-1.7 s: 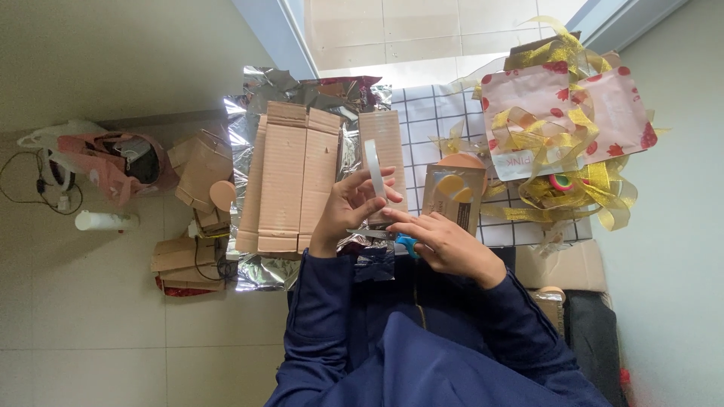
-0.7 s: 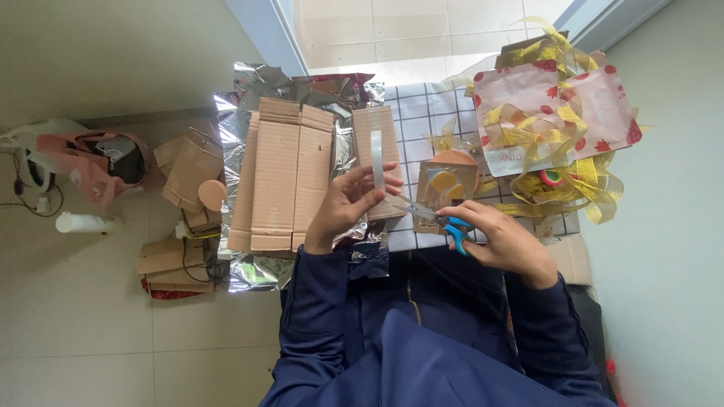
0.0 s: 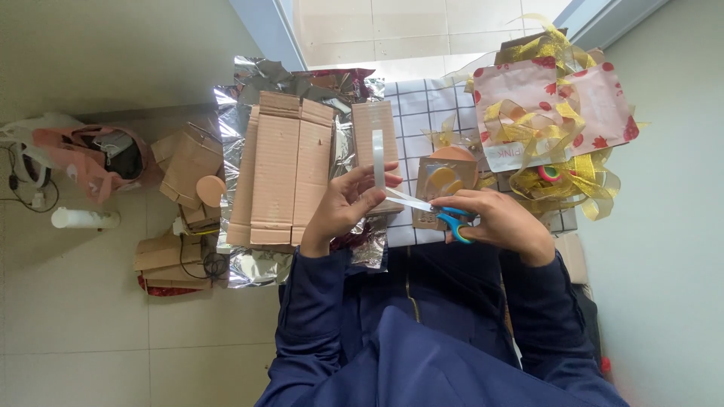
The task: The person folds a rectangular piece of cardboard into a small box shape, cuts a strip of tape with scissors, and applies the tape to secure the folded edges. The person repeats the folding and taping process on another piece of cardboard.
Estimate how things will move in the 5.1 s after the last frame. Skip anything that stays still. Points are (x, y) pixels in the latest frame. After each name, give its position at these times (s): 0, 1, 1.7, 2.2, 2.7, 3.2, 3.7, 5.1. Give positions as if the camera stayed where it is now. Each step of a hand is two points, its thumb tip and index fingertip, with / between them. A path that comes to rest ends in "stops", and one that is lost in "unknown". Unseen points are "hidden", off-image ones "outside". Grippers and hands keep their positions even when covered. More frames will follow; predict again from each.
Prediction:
roll of clear tape: (379, 159) (383, 158) (384, 158) (369, 148) (455, 135) (550, 119) (557, 118) (557, 118)
blue-handled scissors: (443, 214) (442, 205) (440, 202) (440, 197) (516, 157) (607, 130) (572, 130) (571, 130)
left hand: (389, 197)/(395, 166) (392, 195)/(400, 166) (392, 192)/(401, 162) (383, 183)/(386, 148) (479, 170)/(482, 147) (553, 153)/(573, 133) (564, 172)/(581, 126) (432, 211)/(427, 181)
right hand: (447, 241)/(429, 203) (450, 216)/(426, 195) (450, 212)/(424, 194) (447, 212)/(427, 187) (484, 193)/(518, 148) (574, 150)/(627, 118) (560, 159)/(575, 136) (444, 200)/(442, 186)

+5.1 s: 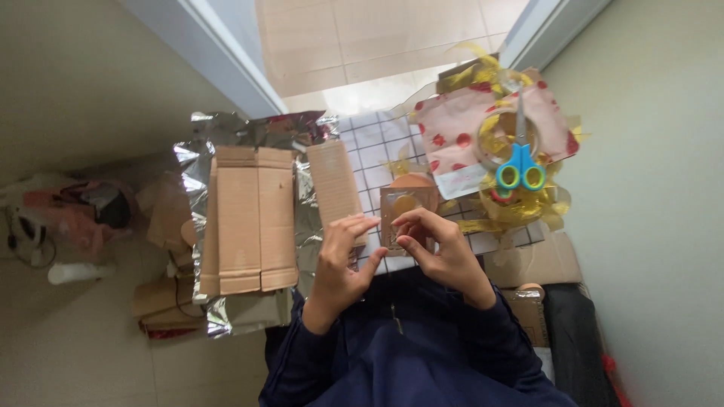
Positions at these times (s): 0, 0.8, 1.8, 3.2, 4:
left hand: (387, 249)/(378, 221) (338, 239)/(310, 209) (335, 237)/(311, 205) stops
right hand: (397, 237)/(394, 223) (341, 235)/(340, 218) (347, 235)/(343, 213) (347, 231)/(344, 214) (343, 237)/(341, 214)

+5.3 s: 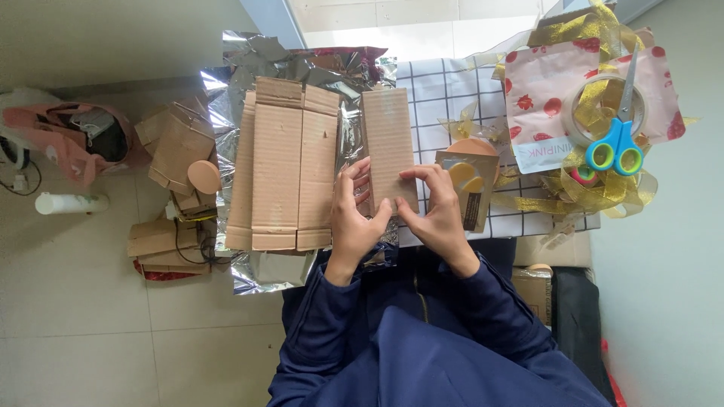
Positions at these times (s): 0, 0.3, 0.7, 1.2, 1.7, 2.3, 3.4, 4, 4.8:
small folded cardboard box: (390, 151) (391, 152) (390, 151) (390, 157) (396, 161) (414, 189) (410, 210) stops
left hand: (388, 202)/(368, 159) (389, 203)/(369, 160) (391, 203)/(371, 160) (392, 227)/(372, 170) (405, 228)/(378, 182) (420, 261)/(416, 236) (421, 240)/(406, 189) (417, 242)/(403, 208) (417, 244)/(403, 214)
right hand: (398, 198)/(403, 176) (397, 199)/(402, 175) (395, 198)/(400, 180) (402, 211)/(401, 185) (409, 225)/(410, 210) (431, 246)/(426, 232) (417, 237)/(404, 214) (412, 235)/(408, 216) (414, 242)/(410, 214)

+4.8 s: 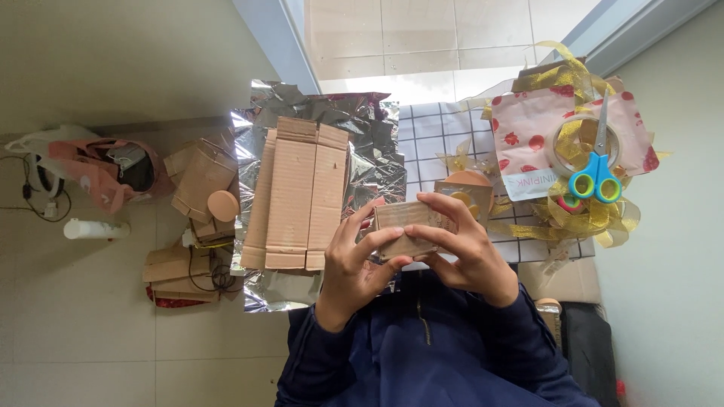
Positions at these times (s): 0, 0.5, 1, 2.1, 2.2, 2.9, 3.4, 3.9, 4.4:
small folded cardboard box: (406, 231) (406, 231) (407, 231) (407, 230) (406, 230) (406, 230) (406, 230) (410, 231) (397, 259)
left hand: (412, 258)/(399, 231) (413, 257)/(403, 235) (412, 259)/(403, 238) (413, 257)/(401, 232) (413, 259)/(401, 230) (412, 257)/(400, 224) (411, 257)/(399, 224) (416, 268)/(405, 230) (429, 276)/(414, 251)
right hand: (409, 257)/(405, 231) (413, 254)/(407, 225) (417, 253)/(408, 238) (417, 256)/(409, 228) (417, 257)/(408, 227) (417, 256)/(410, 229) (419, 254)/(408, 233) (418, 252)/(407, 241) (444, 284)/(444, 265)

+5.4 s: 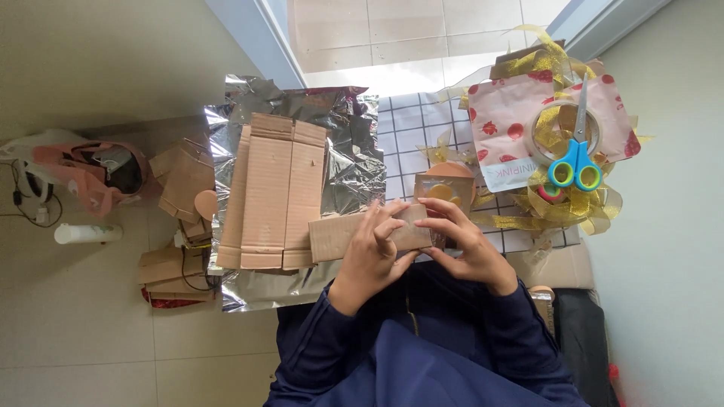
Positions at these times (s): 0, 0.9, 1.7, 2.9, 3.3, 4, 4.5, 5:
roll of clear tape: (562, 131) (562, 131) (562, 131) (562, 131) (562, 131) (559, 131) (567, 112) (519, 113)
blue-handled scissors: (578, 146) (578, 146) (578, 146) (579, 144) (567, 145) (583, 145) (604, 137) (541, 139)
left hand: (421, 252)/(402, 228) (418, 244)/(407, 223) (417, 241)/(403, 215) (560, 181)/(565, 148) (545, 166)/(558, 125) (566, 171)/(546, 104) (585, 155)/(532, 88) (544, 146)/(489, 105)
right hand: (423, 250)/(416, 225) (424, 244)/(424, 216) (419, 240)/(416, 206) (583, 176)/(605, 154) (550, 172)/(581, 143) (592, 170)/(622, 138) (622, 168)/(655, 135) (543, 168)/(566, 137)

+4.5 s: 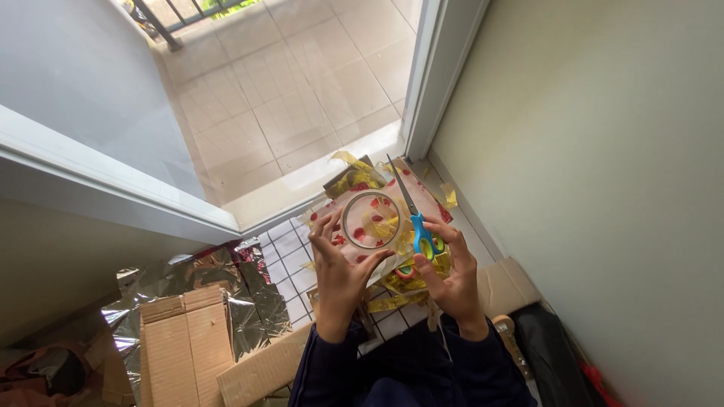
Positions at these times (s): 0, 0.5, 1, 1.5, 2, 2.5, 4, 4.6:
roll of clear tape: (371, 219) (340, 231) (340, 240) (288, 310) (259, 375) outside outside outside
blue-handled scissors: (416, 218) (386, 227) stops
left hand: (393, 249)/(333, 216) (361, 255)/(314, 234) (357, 267)/(313, 243) (315, 335)/(253, 332) (232, 395)/(202, 394) outside outside outside
right hand: (414, 255)/(423, 224) (378, 263)/(382, 235) (373, 275)/(375, 242) (314, 329)/(319, 310) (286, 374)/(287, 368) outside/(270, 404) outside outside

